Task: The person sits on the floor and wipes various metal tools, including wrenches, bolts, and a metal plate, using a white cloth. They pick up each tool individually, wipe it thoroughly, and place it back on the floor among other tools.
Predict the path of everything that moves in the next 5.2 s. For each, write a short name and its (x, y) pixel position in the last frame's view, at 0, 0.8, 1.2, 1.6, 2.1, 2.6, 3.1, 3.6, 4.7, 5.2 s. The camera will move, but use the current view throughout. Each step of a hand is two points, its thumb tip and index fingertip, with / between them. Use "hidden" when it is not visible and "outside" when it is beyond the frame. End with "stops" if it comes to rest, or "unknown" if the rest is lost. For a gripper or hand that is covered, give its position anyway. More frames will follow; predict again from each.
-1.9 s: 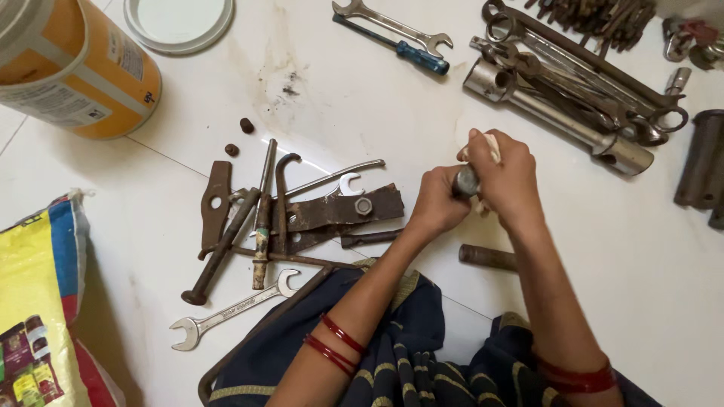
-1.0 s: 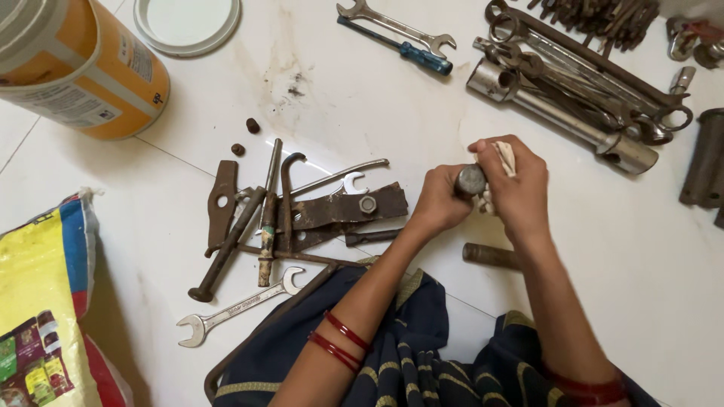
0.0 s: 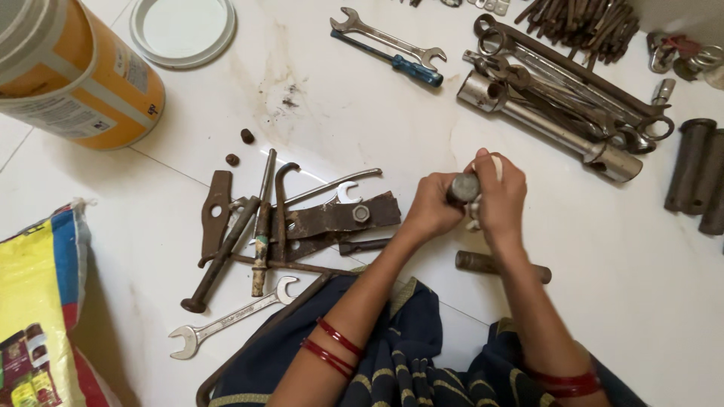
white cloth: (486, 187) (450, 181) (455, 202) (456, 188) (463, 185) (449, 209) (444, 208) (441, 207) (440, 214) (434, 203)
short steel pin with round head: (464, 189) (435, 158) (437, 170) (437, 161) (445, 176) (436, 184) (424, 185) (424, 205) (429, 194) (419, 191)
left hand: (462, 208)/(470, 202) (434, 163)/(437, 133) (446, 171)/(438, 141) (452, 175)/(433, 145) (432, 181)/(466, 153) (436, 172)/(451, 150) (429, 150)/(452, 139) (439, 188)/(460, 138) (444, 183)/(470, 140) (422, 131)/(447, 128)
right hand: (481, 149)/(468, 174) (435, 187)/(454, 157) (441, 208)/(458, 180) (439, 195)/(456, 168) (442, 196)/(466, 164) (432, 218)/(449, 186) (430, 217)/(442, 189) (429, 211)/(442, 178) (434, 222)/(438, 197) (418, 209)/(427, 181)

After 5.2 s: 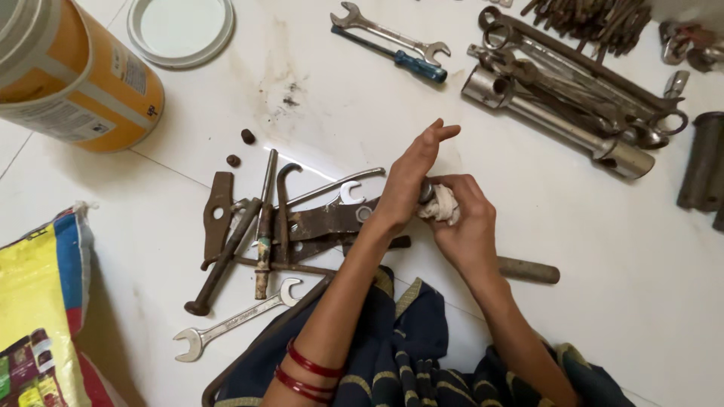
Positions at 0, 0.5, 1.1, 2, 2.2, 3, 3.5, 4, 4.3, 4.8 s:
white cloth: (441, 205) (451, 209) (457, 214) (470, 212) (452, 220) (484, 196) (521, 194) (578, 204) (621, 212) (621, 212)
short steel pin with round head: (425, 193) (434, 202) (444, 204) (433, 214) (431, 217) (455, 208) (470, 187) (629, 225) outside outside
left hand: (428, 133)/(454, 128) (435, 139)/(468, 141) (450, 139)/(470, 142) (488, 166)/(486, 151) (399, 151)/(459, 146) (459, 209)/(473, 167) (465, 196)/(486, 150) (668, 199)/(644, 152) outside/(711, 194) outside
right hand: (425, 211)/(434, 182) (432, 221)/(442, 186) (432, 226)/(446, 191) (438, 220)/(450, 185) (443, 223)/(441, 194) (470, 201)/(478, 180) (498, 213)/(525, 167) (579, 227)/(592, 207) (713, 220)/(720, 220) outside

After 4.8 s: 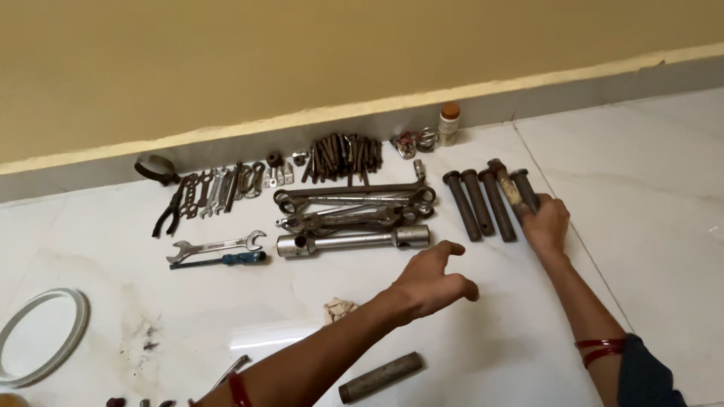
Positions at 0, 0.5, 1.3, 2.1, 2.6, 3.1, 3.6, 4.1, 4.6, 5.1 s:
white cloth: (339, 310) (339, 310) (339, 310) (339, 310) (344, 317) (356, 313) (341, 312) (342, 306) (339, 304) (327, 312)
short steel pin with round head: (527, 193) (460, 203) stops
thick rusty metal rod: (381, 378) (381, 378) (381, 378) (365, 335) (297, 310) (344, 329) stops
left hand: (472, 295)/(456, 252) (462, 326)/(447, 284) (426, 306)/(414, 267) (361, 355)/(352, 336) (301, 311)/(304, 337) (325, 325)/(347, 345) (321, 327)/(347, 342) (326, 325)/(344, 340) (346, 349)/(343, 337) (343, 346)/(338, 331)
right hand: (522, 205)/(533, 199) (458, 216)/(470, 209) (462, 222)/(472, 216) (376, 349)/(370, 325) (352, 332)/(349, 313) (390, 321)/(357, 297) (378, 314)/(347, 297) (380, 309)/(348, 292) (381, 309)/(345, 293) (374, 315)/(338, 300)

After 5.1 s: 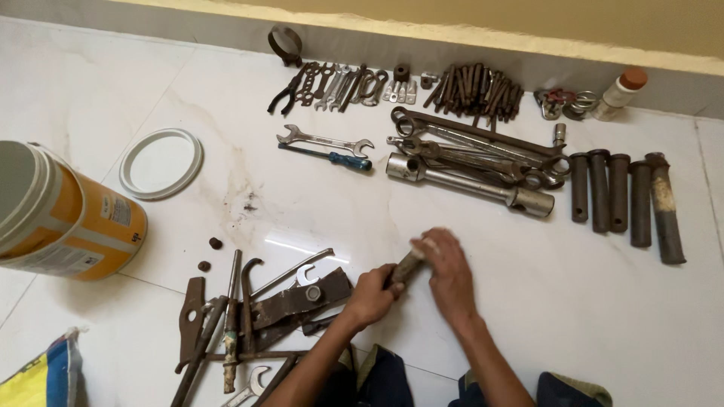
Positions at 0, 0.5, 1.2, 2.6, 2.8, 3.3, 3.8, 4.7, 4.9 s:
white cloth: (420, 251) (459, 255) (444, 254) (477, 216) (394, 204) (541, 281) (359, 237) (350, 247) (348, 249)
thick rusty metal rod: (405, 268) (414, 257) (408, 256) (376, 223) (371, 221) (388, 236) (383, 229) (370, 233) (340, 224)
left hand: (401, 285)/(398, 270) (404, 279)/(395, 274) (398, 279)/(393, 271) (372, 251)/(387, 255) (369, 251)/(384, 253) (383, 260)/(396, 266) (380, 260)/(392, 262) (370, 260)/(383, 263) (344, 254)/(359, 254)
right hand: (445, 268)/(414, 241) (465, 273)/(462, 240) (438, 263)/(447, 242) (479, 215)/(495, 211) (394, 212)/(399, 204) (551, 289)/(571, 275) (392, 237)/(395, 227) (378, 282)/(381, 277) (382, 259)/(386, 251)

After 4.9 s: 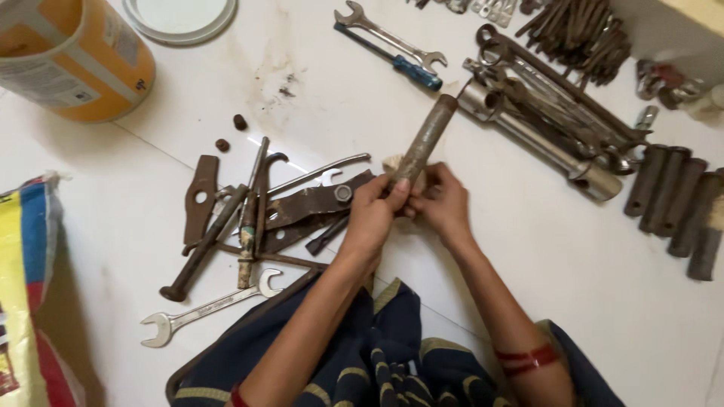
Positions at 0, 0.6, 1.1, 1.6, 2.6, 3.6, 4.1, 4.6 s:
white cloth: (402, 172) (549, 214) (482, 191) (524, 176) (489, 197) (502, 206) (476, 182) (473, 172)
thick rusty metal rod: (422, 145) (419, 166) (416, 169) (425, 174) (422, 175) (459, 211) (446, 213) (447, 210)
left hand: (407, 179)/(419, 183) (406, 193)/(416, 199) (405, 197)/(415, 203) (414, 200)/(423, 206) (412, 200)/(422, 214) (440, 232)/(445, 233) (423, 216)/(436, 242) (422, 215)/(436, 241)
right hand: (421, 191)/(427, 183) (540, 217)/(556, 204) (492, 190)/(500, 173) (523, 176)/(544, 164) (487, 213)/(504, 192) (500, 206)/(511, 191) (469, 186)/(477, 174) (472, 182)/(476, 169)

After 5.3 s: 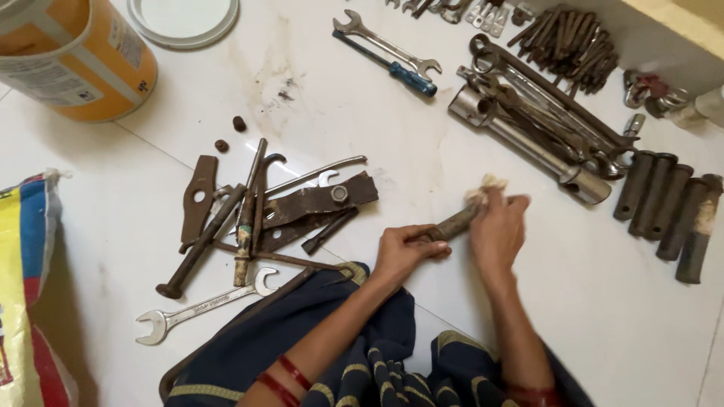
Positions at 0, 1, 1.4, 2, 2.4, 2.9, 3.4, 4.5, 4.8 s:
white cloth: (486, 190) (490, 190) (445, 219) (433, 216) (487, 193) (491, 204) (457, 208) (455, 206) (479, 205)
thick rusty metal rod: (452, 226) (462, 227) (467, 218) (461, 215) (460, 220) (465, 233) (448, 220) (459, 215) (454, 215)
left hand: (442, 243)/(441, 229) (444, 253)/(438, 234) (437, 243)/(431, 230) (417, 217)/(421, 238) (431, 223)/(433, 235) (439, 252)/(435, 232) (432, 229)/(435, 207) (432, 219)/(431, 198) (431, 222)/(432, 202)
right hand: (482, 202)/(486, 189) (494, 203)/(495, 190) (445, 241)/(441, 222) (441, 239)/(437, 210) (495, 210)/(497, 193) (507, 221)/(504, 204) (478, 227)/(474, 204) (460, 229)/(455, 203) (493, 229)/(478, 206)

